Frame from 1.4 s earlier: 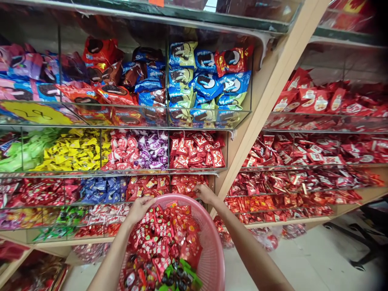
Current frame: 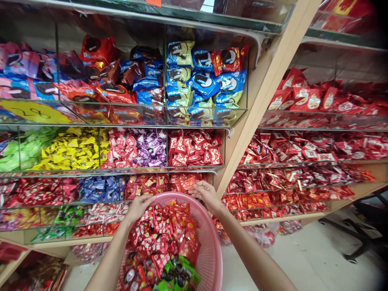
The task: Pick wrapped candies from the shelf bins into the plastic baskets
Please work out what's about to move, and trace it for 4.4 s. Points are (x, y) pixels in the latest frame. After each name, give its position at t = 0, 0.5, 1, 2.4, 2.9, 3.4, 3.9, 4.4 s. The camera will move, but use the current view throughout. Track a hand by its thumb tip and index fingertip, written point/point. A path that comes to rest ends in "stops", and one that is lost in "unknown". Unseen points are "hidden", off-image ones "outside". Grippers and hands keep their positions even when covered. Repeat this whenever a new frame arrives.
red wrapped candy: (192, 192) (181, 205) (176, 210) hidden hidden hidden hidden hidden
right hand: (194, 185)/(197, 186) (183, 205)/(188, 205) (177, 206)/(177, 210) (200, 190)/(198, 188) (199, 191)/(197, 188) (198, 191)/(196, 192) (194, 186)/(194, 191) (191, 190)/(194, 190)

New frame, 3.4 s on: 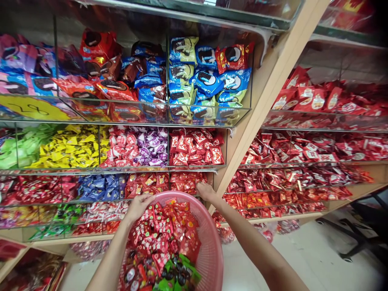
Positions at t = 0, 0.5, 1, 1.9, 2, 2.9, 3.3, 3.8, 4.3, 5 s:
red wrapped candy: hidden hidden hidden (192, 191) (190, 193) (181, 215) hidden hidden hidden hidden
right hand: (198, 190)/(196, 191) (194, 186)/(195, 190) (191, 189)/(195, 189) (193, 183)/(195, 184) (192, 187)/(194, 188) (186, 212)/(187, 210) (186, 205)/(176, 214) (180, 239)/(175, 203) (188, 222)/(183, 200) (184, 211)/(173, 204)

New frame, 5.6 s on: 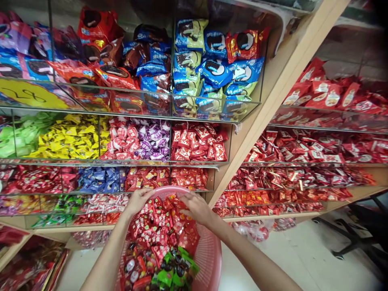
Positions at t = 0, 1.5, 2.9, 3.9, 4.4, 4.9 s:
right hand: (180, 210)/(180, 201) (181, 209)/(180, 206) (192, 204)/(186, 200) (197, 185)/(197, 184) (200, 181)/(199, 183) (197, 177)/(198, 181)

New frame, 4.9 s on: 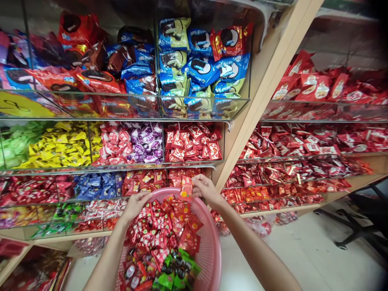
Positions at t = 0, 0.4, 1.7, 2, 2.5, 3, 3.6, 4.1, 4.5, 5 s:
red candy packet with orange dot: (186, 188) (188, 210) hidden hidden hidden hidden hidden hidden hidden hidden
red candy packet with orange dot: hidden hidden hidden hidden hidden hidden hidden (186, 178) (187, 187) (189, 196)
right hand: (192, 178)/(194, 182) (183, 196)/(182, 200) (180, 212)/(176, 206) (180, 222)/(175, 209) (178, 219)/(176, 209) (181, 199)/(179, 197) (178, 182)/(179, 180) (183, 172)/(186, 174) (191, 188)/(191, 188) (196, 212)/(191, 211)

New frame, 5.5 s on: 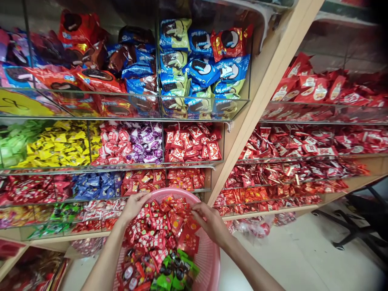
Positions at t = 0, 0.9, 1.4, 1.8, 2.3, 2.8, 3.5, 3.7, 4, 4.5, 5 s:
red candy packet with orange dot: hidden hidden hidden hidden hidden (185, 179) (181, 191) (182, 194) (179, 211) hidden hidden
right hand: (194, 213)/(191, 211) (186, 191)/(186, 192) (184, 188)/(182, 183) (184, 187)/(182, 183) (185, 188)/(183, 183) (187, 183)/(185, 181) (187, 194)/(189, 190) (187, 197)/(187, 191) (179, 218)/(181, 211) (192, 241)/(188, 235) (189, 242)/(188, 237)

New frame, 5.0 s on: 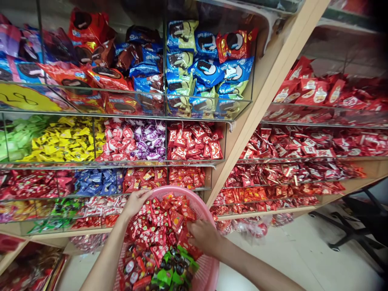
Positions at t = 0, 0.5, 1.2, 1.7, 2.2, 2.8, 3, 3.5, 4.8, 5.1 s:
red candy packet with orange dot: hidden hidden hidden (186, 186) (194, 198) (195, 226) (197, 228) hidden hidden hidden
right hand: (189, 238)/(188, 233) (184, 179)/(186, 182) (178, 178)/(181, 181) (187, 179)/(187, 181) (198, 200)/(202, 202) (200, 226)/(200, 231) (203, 227)/(200, 231) (200, 211)/(203, 219) (183, 174)/(181, 176) (187, 181)/(192, 183)

